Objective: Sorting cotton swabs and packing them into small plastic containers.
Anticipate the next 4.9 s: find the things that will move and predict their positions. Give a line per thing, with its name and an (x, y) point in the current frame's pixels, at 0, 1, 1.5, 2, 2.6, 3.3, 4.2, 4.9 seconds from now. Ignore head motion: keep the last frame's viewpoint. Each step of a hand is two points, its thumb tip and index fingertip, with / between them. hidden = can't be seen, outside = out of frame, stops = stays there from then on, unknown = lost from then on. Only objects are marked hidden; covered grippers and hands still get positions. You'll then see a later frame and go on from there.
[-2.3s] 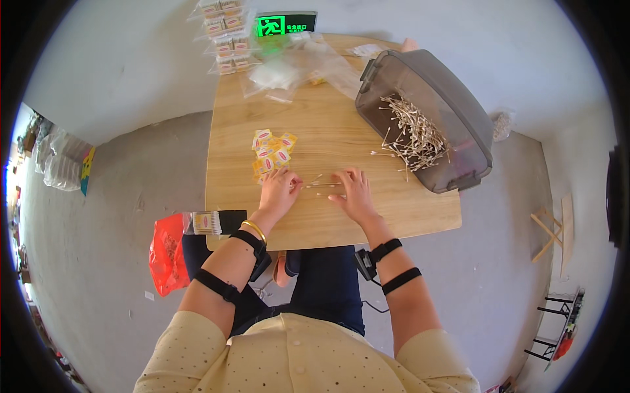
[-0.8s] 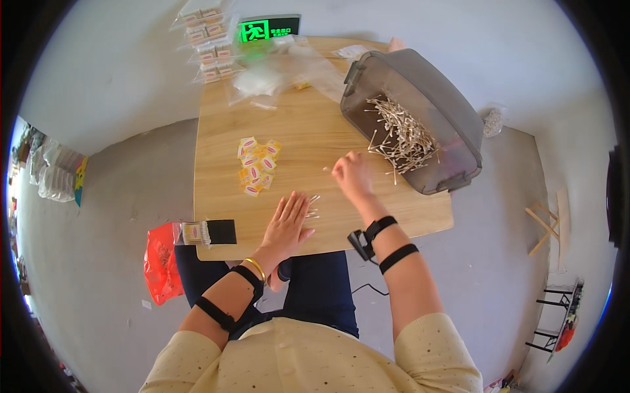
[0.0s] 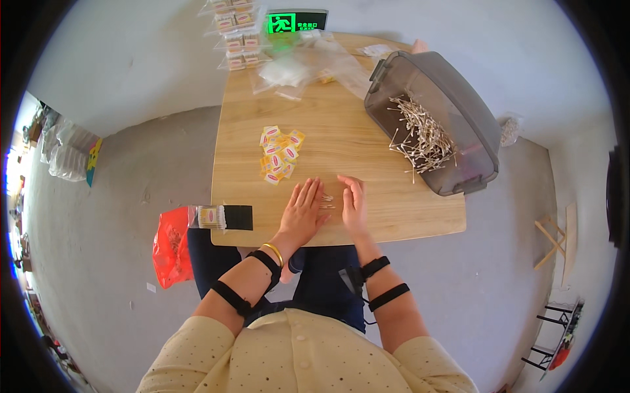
small bunch of cotton swabs: hidden hidden hidden hidden hidden (407, 167) (351, 148) (366, 168)
left hand: (327, 214)/(321, 184) (326, 219)/(313, 185) (324, 219)/(313, 186) (309, 226)/(292, 192) (318, 223)/(297, 190) (318, 229)/(313, 198) unknown
right hand: (341, 192)/(337, 181) (340, 195)/(334, 183) (342, 195)/(335, 184) (333, 203)/(333, 188) (314, 222)/(331, 188) (399, 176)/(406, 178) (363, 155)/(366, 154) (374, 172)/(375, 170)

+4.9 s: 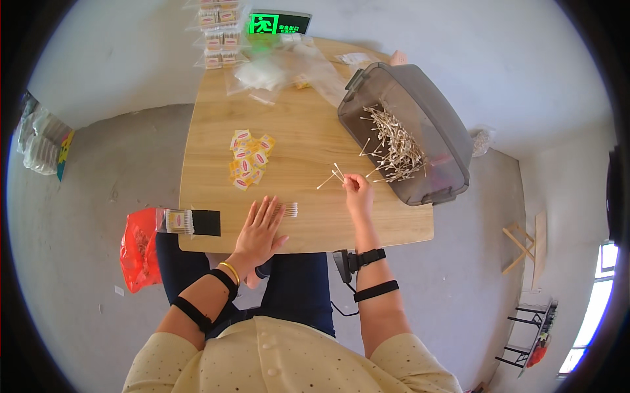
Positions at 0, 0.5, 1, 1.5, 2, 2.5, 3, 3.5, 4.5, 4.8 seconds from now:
small bunch of cotton swabs: (335, 176) (324, 169) (295, 185) (295, 185) (295, 185) (286, 192) (285, 195) (285, 195) hidden hidden
right hand: (342, 180)/(343, 178) (329, 173)/(328, 171) (317, 171)/(325, 170) (346, 156)/(354, 149) (326, 180)/(330, 166) (302, 186)/(303, 182) (367, 172)/(367, 168) (286, 184)/(288, 183) (311, 197)/(311, 184) (283, 193)/(285, 176)

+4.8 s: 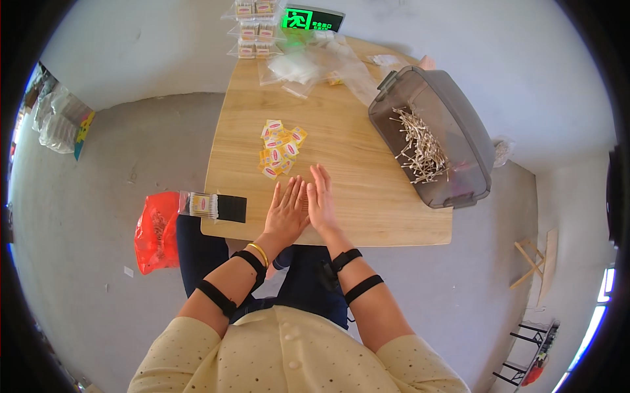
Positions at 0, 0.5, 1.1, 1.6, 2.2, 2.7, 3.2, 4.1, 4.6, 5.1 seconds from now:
single cotton swab: hidden hidden hidden hidden hidden hidden hidden (314, 163) (319, 139) (319, 139)
left hand: (313, 216)/(303, 182) (298, 213)/(288, 181) (289, 217)/(288, 194) (288, 216)/(289, 195) unknown
right hand: (311, 185)/(314, 168) (334, 207)/(336, 191) (315, 229)/(311, 209) (314, 223)/(310, 204) (315, 216)/(310, 199) (314, 210)/(311, 196) (314, 205)/(312, 192) (324, 183)/(317, 175) (323, 208)/(324, 187) (314, 229)/(310, 209)

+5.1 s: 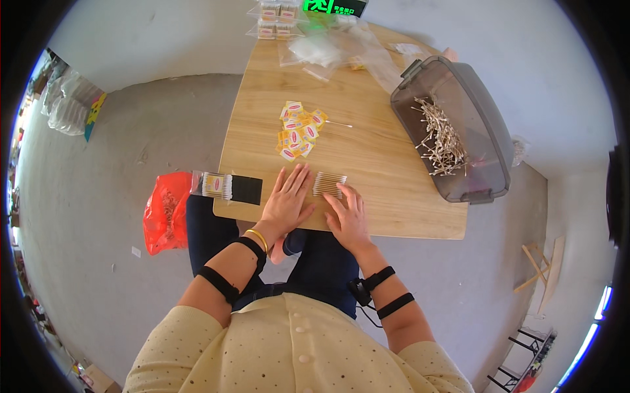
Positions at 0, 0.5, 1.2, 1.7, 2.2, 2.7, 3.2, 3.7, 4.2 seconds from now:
row of cotton swabs: (330, 185) (330, 185) (329, 186) (328, 186) (328, 186) (328, 186) (325, 185) (324, 182) (260, 184)
right hand: (329, 215)/(327, 194) (329, 211)/(326, 192) (328, 200)/(328, 184) (327, 194)/(328, 181) (329, 188)/(329, 176) (331, 189)/(338, 169) (317, 202)/(336, 172) (312, 199)/(335, 169) (251, 200)/(266, 168)

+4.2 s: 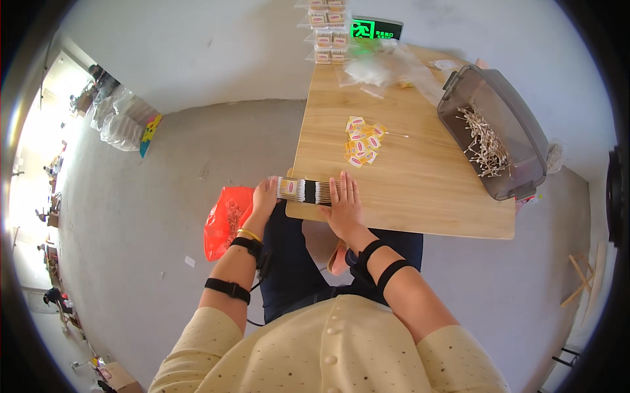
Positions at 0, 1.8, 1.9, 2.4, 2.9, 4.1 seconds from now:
row of cotton swabs: (327, 193) (314, 193) (313, 193) (308, 192) (311, 193) (302, 193)
left hand: (276, 177)/(272, 185) (278, 173)/(281, 187) (277, 173)/(280, 186) (277, 173)/(280, 185) (277, 176)/(277, 185) (287, 183)/(289, 185)
right hand: (319, 206)/(333, 177) (306, 204)/(319, 179) (306, 204)/(318, 178) (298, 205)/(314, 179) (314, 209)/(329, 176) (310, 203)/(314, 186)

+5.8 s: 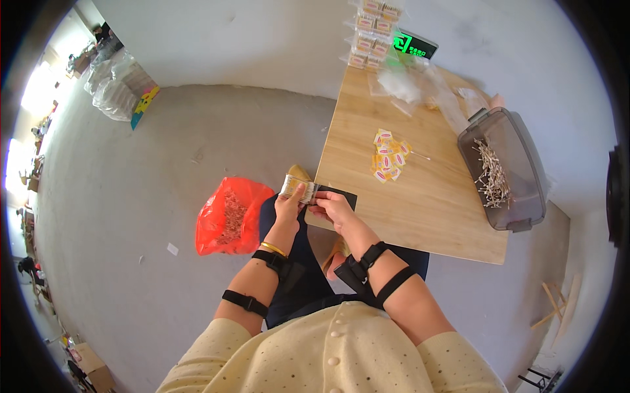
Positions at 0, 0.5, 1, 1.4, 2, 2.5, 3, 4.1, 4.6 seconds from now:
small labeled plastic bag of swabs: (299, 190) (276, 182) (379, 228) (412, 244) (415, 247) (416, 239) (404, 227) hidden hidden
left hand: (300, 184)/(298, 183) (273, 186)/(279, 175) (374, 234)/(377, 218) (412, 252)/(415, 235) (408, 232)/(408, 226) (415, 231)/(416, 226) (395, 213)/(387, 211) (384, 223)/(377, 217) (385, 220)/(380, 214)
right hand: (314, 198)/(309, 195) (300, 186)/(304, 184) (398, 233)/(402, 223) (428, 242)/(431, 235) (436, 234)/(436, 233) (428, 230)/(429, 228) (422, 216)/(423, 216) (386, 227)/(396, 227) (393, 220)/(395, 220)

